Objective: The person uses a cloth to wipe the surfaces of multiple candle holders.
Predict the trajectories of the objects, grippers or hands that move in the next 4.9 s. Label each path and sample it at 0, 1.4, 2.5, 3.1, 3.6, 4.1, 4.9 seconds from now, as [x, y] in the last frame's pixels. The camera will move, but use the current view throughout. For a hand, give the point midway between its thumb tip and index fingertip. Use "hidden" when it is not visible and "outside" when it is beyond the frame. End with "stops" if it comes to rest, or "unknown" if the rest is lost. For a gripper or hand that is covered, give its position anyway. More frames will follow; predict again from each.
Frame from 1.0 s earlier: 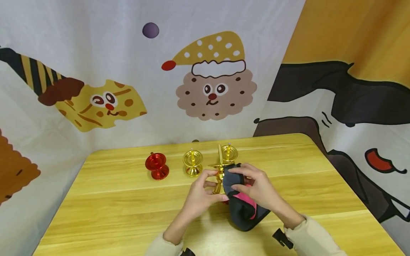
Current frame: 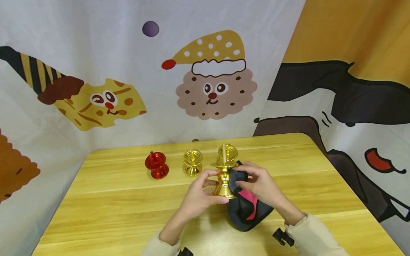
gold candle holder: [224, 181] [224, 182] [222, 188] [222, 191] [167, 189] [147, 201] [145, 202]
dark gray and pink cloth: [247, 201] [247, 202] [247, 204] [248, 203] [263, 193] [267, 189] [266, 190]
left hand: [226, 186] [224, 187] [218, 177] [218, 184] [163, 185] [143, 196] [133, 188]
right hand: [234, 178] [237, 181] [235, 189] [237, 188] [273, 173] [282, 168] [281, 169]

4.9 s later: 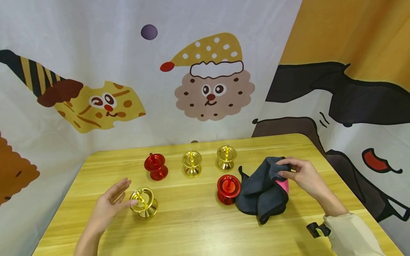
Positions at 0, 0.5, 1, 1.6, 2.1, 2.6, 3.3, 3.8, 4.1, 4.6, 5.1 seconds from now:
gold candle holder: [226, 158] [226, 158] [226, 158] [226, 158] [220, 163] [223, 159] [219, 164] [224, 175] [223, 177] [220, 181] [220, 181]
dark gray and pink cloth: [264, 190] [262, 192] [260, 194] [260, 195] [260, 195] [261, 194] [264, 180] [254, 184] [249, 188] [243, 190] [242, 191]
left hand: [132, 189] [169, 168] [207, 165] [216, 155] [216, 159] [219, 157] [214, 160] [220, 170] [220, 172] [222, 177] [221, 179]
right hand: [279, 170] [274, 173] [268, 179] [265, 182] [266, 182] [267, 180] [268, 159] [244, 166] [237, 173] [231, 179] [231, 183]

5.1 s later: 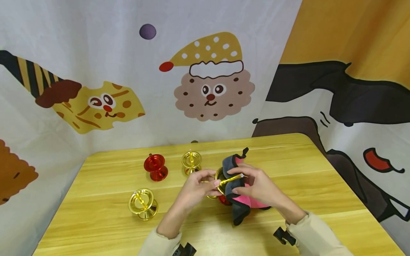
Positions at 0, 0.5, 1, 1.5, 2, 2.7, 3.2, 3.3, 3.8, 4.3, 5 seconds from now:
dark gray and pink cloth: [242, 192] [242, 192] [241, 192] [242, 193] [243, 193] [243, 193] [252, 187] [252, 187] [240, 193] [240, 195] [247, 186]
left hand: [221, 180] [221, 180] [222, 181] [223, 181] [221, 179] [221, 181] [217, 181] [217, 181] [221, 182] [222, 186] [214, 175]
right hand: [231, 184] [232, 184] [232, 183] [232, 181] [232, 180] [232, 178] [246, 166] [245, 165] [229, 182] [230, 186] [243, 167]

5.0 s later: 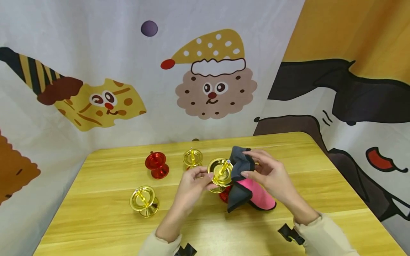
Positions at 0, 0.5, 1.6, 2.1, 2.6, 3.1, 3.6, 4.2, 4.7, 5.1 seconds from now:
gold candle holder: [220, 176] [218, 177] [222, 185] [222, 188] [220, 181] [221, 186] [220, 178] [214, 172] [219, 174] [220, 173]
dark gray and pink cloth: [248, 185] [240, 193] [242, 194] [242, 195] [240, 193] [240, 194] [240, 193] [239, 187] [240, 191] [242, 190]
left hand: [215, 174] [216, 174] [217, 180] [218, 181] [217, 177] [219, 177] [217, 176] [205, 166] [211, 165] [212, 164]
right hand: [244, 166] [234, 180] [236, 181] [236, 181] [236, 178] [234, 180] [235, 177] [239, 174] [237, 178] [237, 173]

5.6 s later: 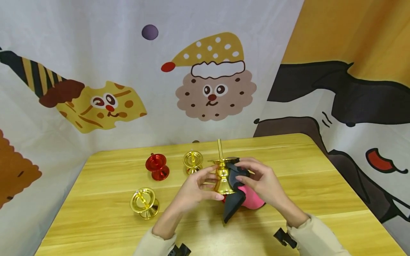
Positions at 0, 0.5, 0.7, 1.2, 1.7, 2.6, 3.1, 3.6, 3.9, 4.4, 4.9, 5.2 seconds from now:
gold candle holder: [222, 176] [219, 177] [221, 178] [218, 176] [223, 174] [225, 178] [221, 176] [221, 175] [222, 176] [224, 183] [222, 182] [212, 171]
dark gray and pink cloth: [242, 191] [239, 191] [242, 193] [240, 193] [243, 193] [244, 197] [242, 194] [243, 194] [244, 194] [246, 197] [247, 198] [253, 196]
left hand: [222, 180] [225, 183] [224, 183] [224, 183] [222, 179] [224, 181] [222, 180] [224, 179] [221, 182] [219, 179] [214, 169] [204, 161]
right hand: [237, 174] [231, 179] [234, 179] [232, 180] [239, 177] [238, 179] [235, 178] [235, 179] [238, 179] [240, 182] [243, 184] [263, 177]

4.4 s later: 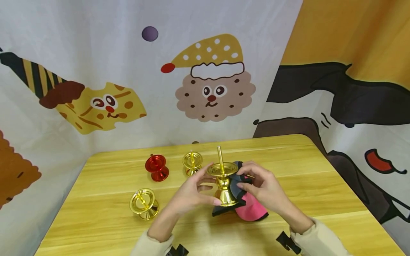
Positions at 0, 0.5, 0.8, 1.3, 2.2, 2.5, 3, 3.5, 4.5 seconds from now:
gold candle holder: [224, 183] [221, 183] [211, 171] [212, 169] [221, 164] [224, 160] stops
dark gray and pink cloth: [245, 198] [246, 199] [252, 196] [262, 186] [258, 189] [256, 189] [257, 188] stops
left hand: [219, 180] [213, 169] [203, 162] [206, 163] [213, 165] [220, 162] [210, 165] [184, 166] [190, 165]
right hand: [239, 182] [242, 185] [262, 177] [276, 168] [269, 175] [267, 176] [270, 175] [271, 176] [273, 171]

